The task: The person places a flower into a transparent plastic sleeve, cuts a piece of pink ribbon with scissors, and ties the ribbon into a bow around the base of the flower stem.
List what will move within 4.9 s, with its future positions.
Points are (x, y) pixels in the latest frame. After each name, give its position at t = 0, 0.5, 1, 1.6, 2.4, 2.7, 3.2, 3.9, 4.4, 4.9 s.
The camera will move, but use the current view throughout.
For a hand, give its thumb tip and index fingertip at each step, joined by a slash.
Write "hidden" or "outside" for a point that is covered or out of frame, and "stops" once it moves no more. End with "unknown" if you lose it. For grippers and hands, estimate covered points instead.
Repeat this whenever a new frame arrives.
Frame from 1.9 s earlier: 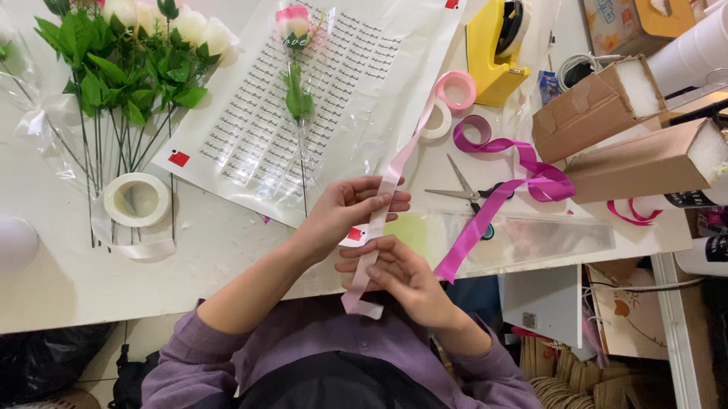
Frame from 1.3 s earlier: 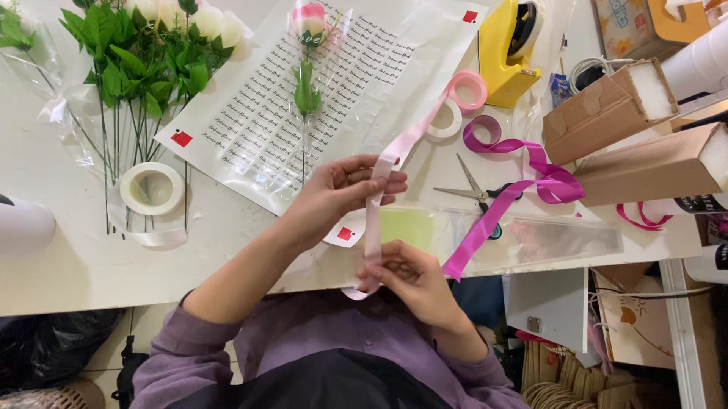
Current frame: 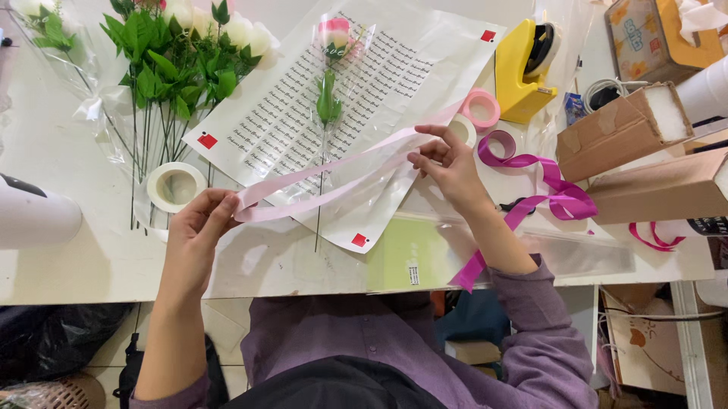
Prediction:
light pink satin ribbon: (324, 182) (323, 177) (328, 174) (320, 173) (315, 179) (302, 196) (321, 201) (288, 192) (283, 188) (281, 193)
left hand: (230, 198)/(240, 200) (232, 198)/(241, 202) (236, 202)/(235, 181) (223, 194)/(213, 175) (238, 204)/(212, 176) (234, 205)/(228, 196) (297, 204)/(286, 158) (233, 174)/(212, 135) (218, 165)/(196, 131) (224, 175)/(204, 142)
right hand: (411, 158)/(417, 128) (409, 145)/(409, 137) (415, 144)/(423, 139) (413, 157)/(416, 151) (409, 174)/(411, 156) (403, 181)/(403, 142) (329, 218)/(312, 190) (353, 223)/(339, 204) (361, 227)/(360, 195) (361, 217)/(343, 219)

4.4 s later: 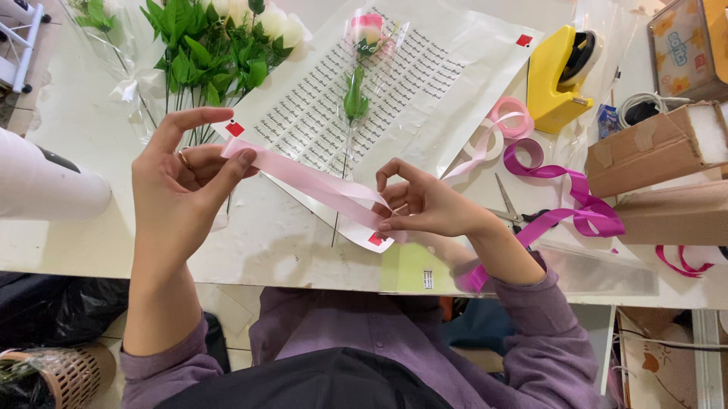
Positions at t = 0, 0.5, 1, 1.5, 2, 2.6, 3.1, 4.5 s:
light pink satin ribbon: (309, 182) (307, 187) (302, 175) (311, 176) (318, 193) (333, 228) (401, 212) (394, 218)
black-handled scissors: (515, 219) (515, 219) (515, 219) (515, 219) (515, 219) (515, 219) (517, 215) (500, 242)
left hand: (250, 154)/(231, 119) (255, 165)/(238, 130) (238, 152)/(216, 119) (229, 153)/(219, 134) (238, 177)/(233, 173) (410, 217)/(415, 205) (397, 225)/(400, 213) (392, 220)/(417, 214)
right hand: (382, 226)/(384, 195) (382, 216)/(364, 217) (384, 213)/(380, 217) (399, 205)/(390, 203) (401, 207)/(400, 195) (411, 214)/(407, 186) (514, 227)/(520, 214) (503, 244)/(503, 249)

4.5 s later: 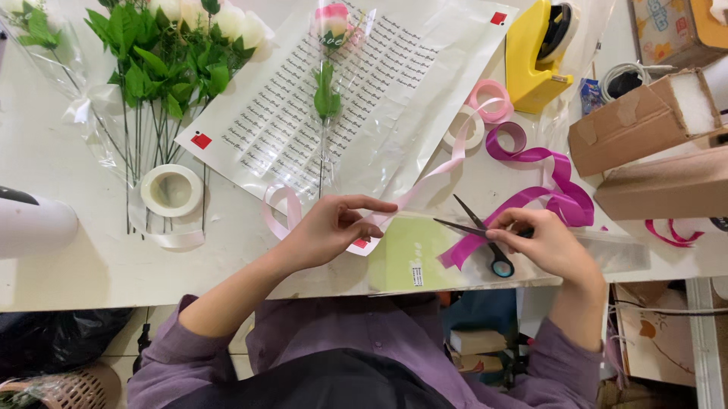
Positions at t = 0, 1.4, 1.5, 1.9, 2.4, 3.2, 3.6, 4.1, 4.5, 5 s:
light pink satin ribbon: (373, 222) (376, 235) (375, 235) (378, 239) (377, 240) (376, 241) (376, 241) (380, 237) (367, 250) (364, 253)
black-handled scissors: (486, 234) (423, 270) (418, 265) (412, 260) (412, 261) (412, 264) (412, 266) (412, 261) stops
left hand: (372, 224)/(396, 215) (383, 240)/(388, 184) (383, 243)/(382, 179) (385, 251)/(380, 181) (386, 253)/(380, 183) (380, 253)/(374, 183) (382, 256)/(376, 184) (388, 244)/(386, 229) (389, 237)/(387, 236) (390, 238)/(389, 238)
right hand: (489, 235)/(490, 239) (431, 309)/(423, 287) (425, 303)/(419, 281) (416, 296)/(414, 277) (413, 298)/(415, 277) (414, 300)/(416, 285) (415, 303)/(420, 289) (412, 294)/(417, 282) stops

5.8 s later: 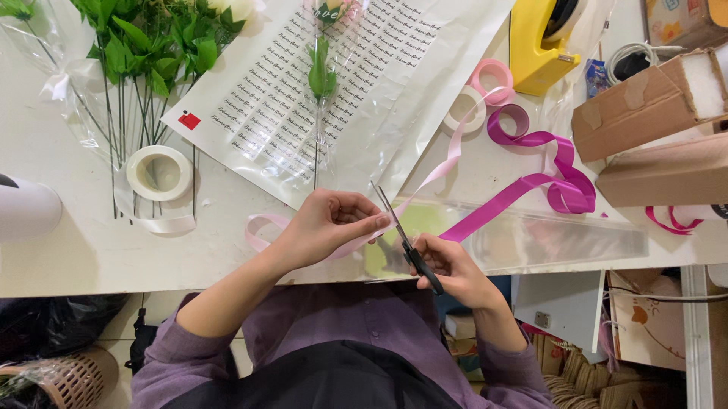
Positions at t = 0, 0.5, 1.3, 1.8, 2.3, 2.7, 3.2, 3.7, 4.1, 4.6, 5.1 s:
light pink satin ribbon: (362, 240) (361, 243) (357, 246) (354, 250) (347, 251) (331, 213) (369, 160) (329, 190) (300, 210) (395, 161) (365, 170)
black-handled scissors: (407, 244) (407, 245) (405, 246) (407, 247) (410, 242) (496, 179) stops
pink rose in clear plastic sleeve: (322, 83) (322, 83) (322, 83) (322, 83) (322, 83) (322, 83) (322, 83) (322, 83) (322, 83) (326, 81) (332, 101)
left hand: (388, 223)/(387, 223) (390, 228)/(389, 228) (387, 233)/(385, 231) (387, 236)/(386, 233) (380, 235)/(379, 232) (359, 188)/(361, 175) (337, 131)/(343, 117) (199, 143)/(227, 158) (235, 163)/(281, 169) (330, 156)/(298, 121) (334, 179)/(328, 165)
right hand: (410, 283)/(412, 263) (411, 286)/(416, 268) (413, 285)/(419, 268) (419, 288)/(414, 271) (410, 276)/(412, 262) (505, 203)/(518, 190) (361, 182)/(370, 160) (444, 158)/(552, 151) (306, 221)/(304, 217) (376, 132)/(379, 125) (339, 144)/(340, 149)

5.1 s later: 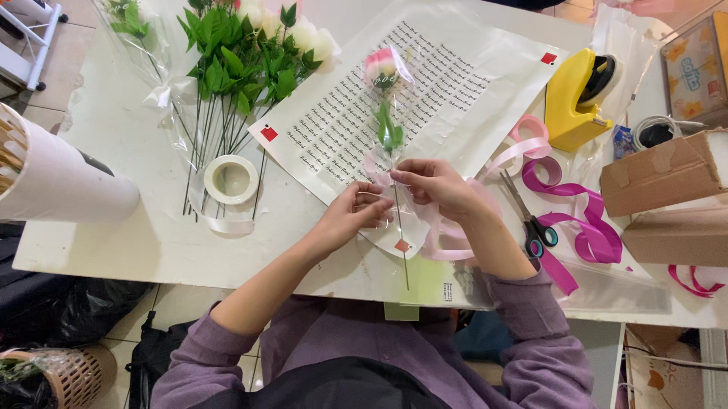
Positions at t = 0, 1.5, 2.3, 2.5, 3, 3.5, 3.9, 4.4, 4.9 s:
light pink satin ribbon: (415, 199) (377, 187) (374, 177) (372, 182) (370, 191) (362, 175) (365, 178) (365, 181) (368, 182)
pink rose in clear plastic sleeve: (390, 136) (376, 149) (369, 143) (363, 144) (363, 148) (359, 144) (360, 142) (362, 141) (371, 146)
left hand: (390, 204)/(380, 191) (325, 157)/(316, 166) (339, 126)/(345, 118) (335, 129)/(346, 130) (350, 128)/(351, 127) (240, 105)/(259, 109) (236, 120)/(266, 102) (257, 122)/(255, 122) (241, 153)/(259, 149)
right hand: (395, 174)/(393, 178) (454, 177)/(444, 180) (446, 140)/(436, 137) (447, 137)/(434, 140) (415, 144)/(410, 146) (453, 133)/(439, 131) (465, 173)/(452, 147) (439, 183)/(458, 161) (454, 175)/(465, 178)

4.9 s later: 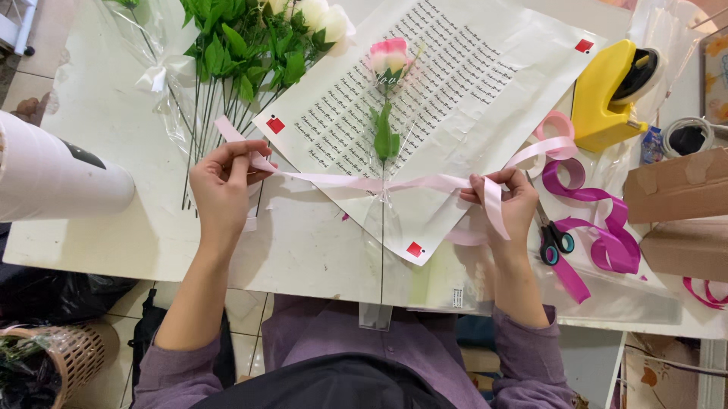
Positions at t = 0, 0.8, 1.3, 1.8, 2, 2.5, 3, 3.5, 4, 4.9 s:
light pink satin ribbon: (381, 185) (382, 187) (378, 197) (377, 194) (380, 185) (389, 188) (400, 179) (426, 139) (423, 119) (407, 112)
left hand: (244, 151)/(263, 148) (255, 161)/(255, 151) (262, 168)/(255, 156) (262, 165)/(251, 157) (257, 159)/(252, 151) (298, 134)/(216, 116) (349, 81)/(362, 103) (386, 81)/(397, 80) (412, 107)/(423, 103) (398, 101)/(368, 87)
right hand: (473, 178)/(484, 182) (489, 182)/(493, 180) (480, 199)/(490, 189) (486, 197)/(497, 186) (483, 189)/(493, 183) (474, 165)/(477, 147) (435, 136)/(439, 133) (441, 118)/(445, 102) (424, 123)/(436, 114) (456, 92)/(450, 85)

